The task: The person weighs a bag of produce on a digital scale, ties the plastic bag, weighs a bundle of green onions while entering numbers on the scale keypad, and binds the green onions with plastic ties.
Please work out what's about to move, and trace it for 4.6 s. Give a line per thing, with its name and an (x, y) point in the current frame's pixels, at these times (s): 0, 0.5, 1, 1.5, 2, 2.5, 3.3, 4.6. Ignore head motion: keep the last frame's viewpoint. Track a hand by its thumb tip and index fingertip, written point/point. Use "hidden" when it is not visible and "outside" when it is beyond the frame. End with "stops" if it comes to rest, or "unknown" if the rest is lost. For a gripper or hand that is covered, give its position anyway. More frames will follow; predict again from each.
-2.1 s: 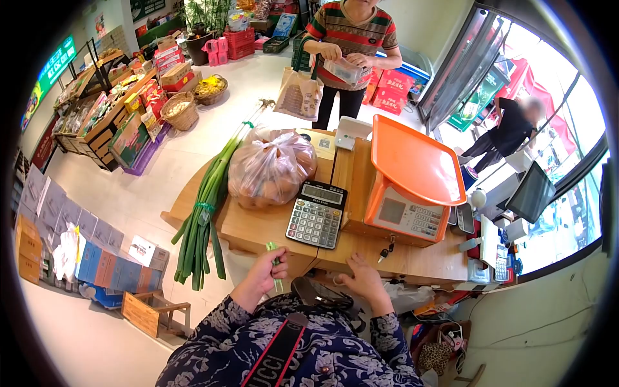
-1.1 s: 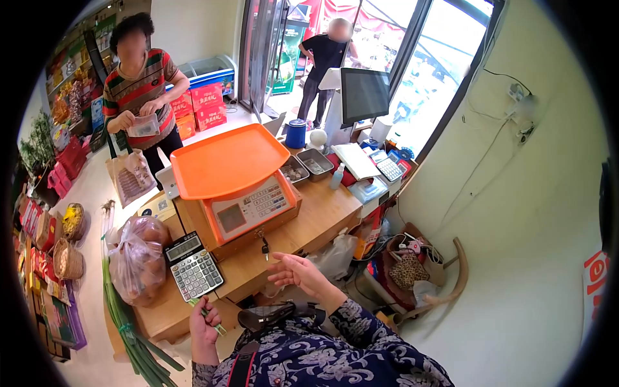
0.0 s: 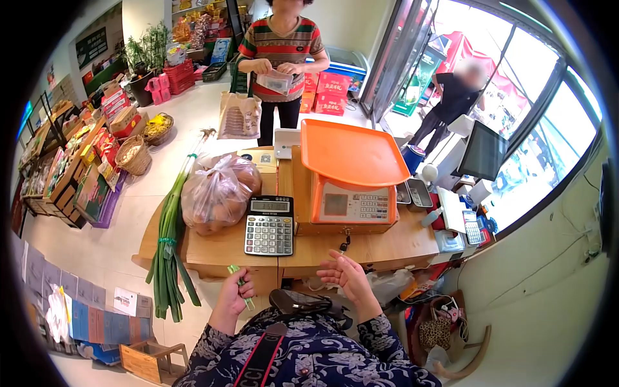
thin green plastic ties: (241, 284) (238, 283) (244, 278) (247, 279) (250, 273) (234, 281) hidden (252, 288)
left hand: (243, 269)/(247, 270) (240, 268)/(243, 268) (247, 263)/(250, 263) (249, 264)/(253, 264) (251, 258)/(256, 259) (232, 264)/(237, 266) unknown
right hand: (342, 257)/(331, 253) (335, 254)/(325, 250) (330, 255)/(320, 250) (323, 256)/(312, 251) (315, 251)/(306, 245) (341, 264)/(334, 258) (351, 255)/(356, 246) (349, 233)/(354, 231)

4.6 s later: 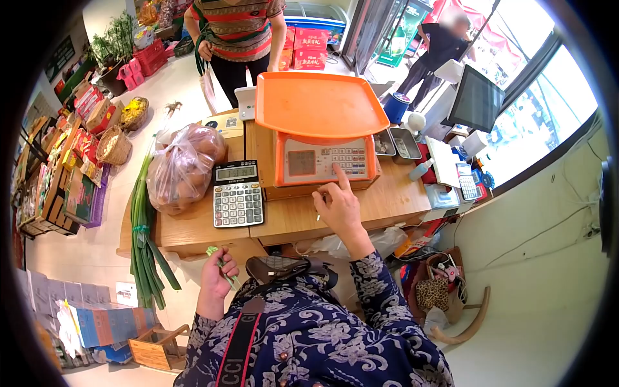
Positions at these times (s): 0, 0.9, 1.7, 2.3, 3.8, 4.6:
thin green plastic ties: (222, 266) (225, 265) (225, 267) (226, 264) (217, 263) (117, 272)
left hand: (220, 249)/(224, 249) (224, 248)/(229, 248) (224, 250)/(228, 249) (225, 248)/(229, 248) (215, 246)/(219, 247) (141, 254)/(123, 250)
right hand: (318, 196)/(324, 193) (335, 206)/(338, 205) (333, 205)/(336, 202) (328, 198)/(333, 193) (298, 228)/(298, 221) (174, 233)/(173, 224)

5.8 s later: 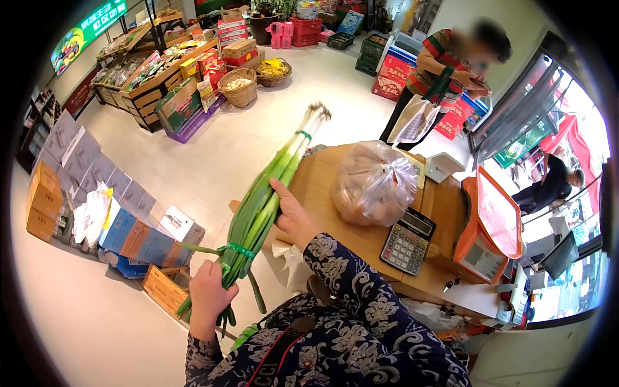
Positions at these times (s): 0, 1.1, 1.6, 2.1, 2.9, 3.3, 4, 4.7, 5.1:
bundle of green onions: (263, 201) (439, 239) (450, 306) (445, 299) (443, 285) (438, 287) (443, 300) (441, 279) (447, 288)
thin green plastic ties: hidden (406, 256) (462, 333) (454, 327) (448, 314) (447, 321) (446, 334) (423, 299) (418, 295)
left hand: (232, 283)/(220, 272) (405, 255)/(419, 223) (473, 326)/(476, 292) (466, 307)/(464, 287) (461, 293)/(460, 273) (457, 296)/(459, 288) (458, 305)/(462, 292) (426, 274)/(432, 260) (432, 262)/(431, 260)
right hand: (273, 178)/(264, 182) (476, 281)/(494, 258) (462, 339)/(475, 319) (512, 234)/(510, 232) (489, 206)/(492, 205) (472, 323)/(475, 322) (468, 372)/(469, 363) (501, 323)/(495, 306) (500, 338)/(504, 306)

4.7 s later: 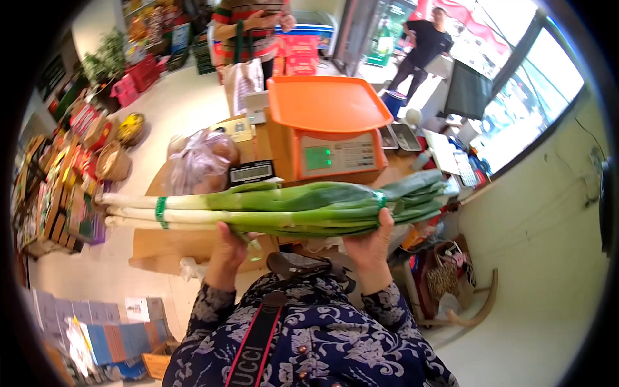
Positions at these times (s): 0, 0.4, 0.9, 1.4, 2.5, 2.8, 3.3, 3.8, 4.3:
bundle of green onions: (280, 209) (300, 212) (281, 216) (298, 219) (284, 229) (296, 232) (309, 225) (353, 198) (357, 99)
thin green plastic ties: (251, 244) (247, 243) (257, 253) (251, 256) (290, 255) (287, 251) (282, 243) (278, 236) hidden
left hand: (214, 222)/(238, 201) (228, 205)/(236, 202) (238, 227)/(246, 198) (215, 234)/(226, 203) (241, 250)/(234, 205) (249, 245)/(244, 219) (269, 248)/(256, 216) (228, 218)/(229, 197) (221, 91)/(234, 89)
right hand: (387, 208)/(363, 193) (392, 228)/(374, 185) (419, 217)/(411, 186) (438, 220)/(420, 195) (427, 220)/(417, 208) (442, 231)/(434, 215) (437, 213)/(420, 196) (456, 186)/(445, 174) (470, 129)/(460, 121)

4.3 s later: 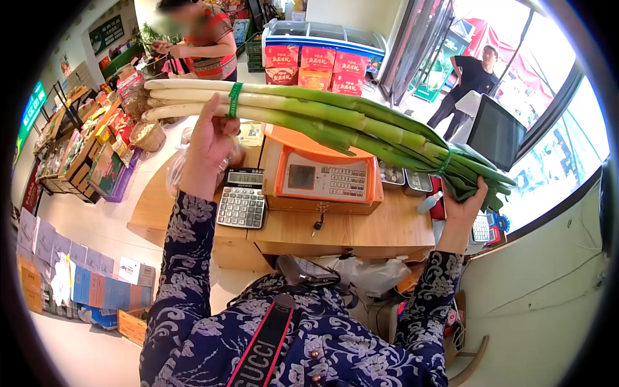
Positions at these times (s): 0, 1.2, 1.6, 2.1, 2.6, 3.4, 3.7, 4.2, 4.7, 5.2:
bundle of green onions: (339, 121) (236, 118) (241, 114) (235, 192) (224, 256) (146, 244) (143, 244) (135, 232) (142, 233) (165, 237)
thin green plastic ties: hidden (216, 168) (218, 171) (232, 223) (206, 235) (137, 223) (134, 226) (124, 215) (121, 215) (136, 211)
left hand: (208, 98)/(223, 97) (159, 155)/(174, 134) (163, 154)/(180, 135) (177, 204)/(197, 189) (181, 266)/(193, 243) (123, 245)/(133, 227) (120, 249)/(131, 230) (112, 231)/(127, 220) (112, 229)/(125, 222) (122, 225)/(138, 216)
right hand: (481, 175)/(473, 164) (326, 241)/(330, 232) (331, 228)/(337, 214) (339, 223)/(340, 181) (333, 261)/(314, 232) (227, 254)/(220, 237) (216, 254)/(214, 238) (197, 256)/(205, 228) (191, 257)/(201, 229) (222, 262)/(222, 246)

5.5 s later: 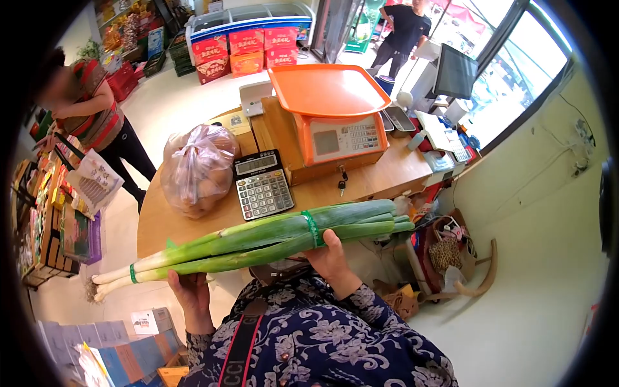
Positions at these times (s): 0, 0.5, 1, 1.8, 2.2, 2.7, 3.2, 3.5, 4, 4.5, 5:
bundle of green onions: (240, 247) (331, 225) (372, 219) (356, 215) (338, 221) (327, 224) (329, 220) (328, 217) (318, 218) (315, 213) (309, 185)
thin green plastic ties: (171, 244) (272, 222) (311, 229) (347, 199) (334, 199) (328, 191) (330, 185) (328, 183) (345, 182) (332, 169) hidden
left hand: (168, 270)/(174, 249) (279, 249)/(272, 232) (324, 256)/(306, 235) (337, 229)/(329, 199) (334, 238)/(308, 198) (336, 243)/(312, 199) (337, 235)/(318, 201) (334, 233)/(315, 200) (349, 244)/(327, 194) (341, 223)/(320, 188) (293, 198)/(297, 176)

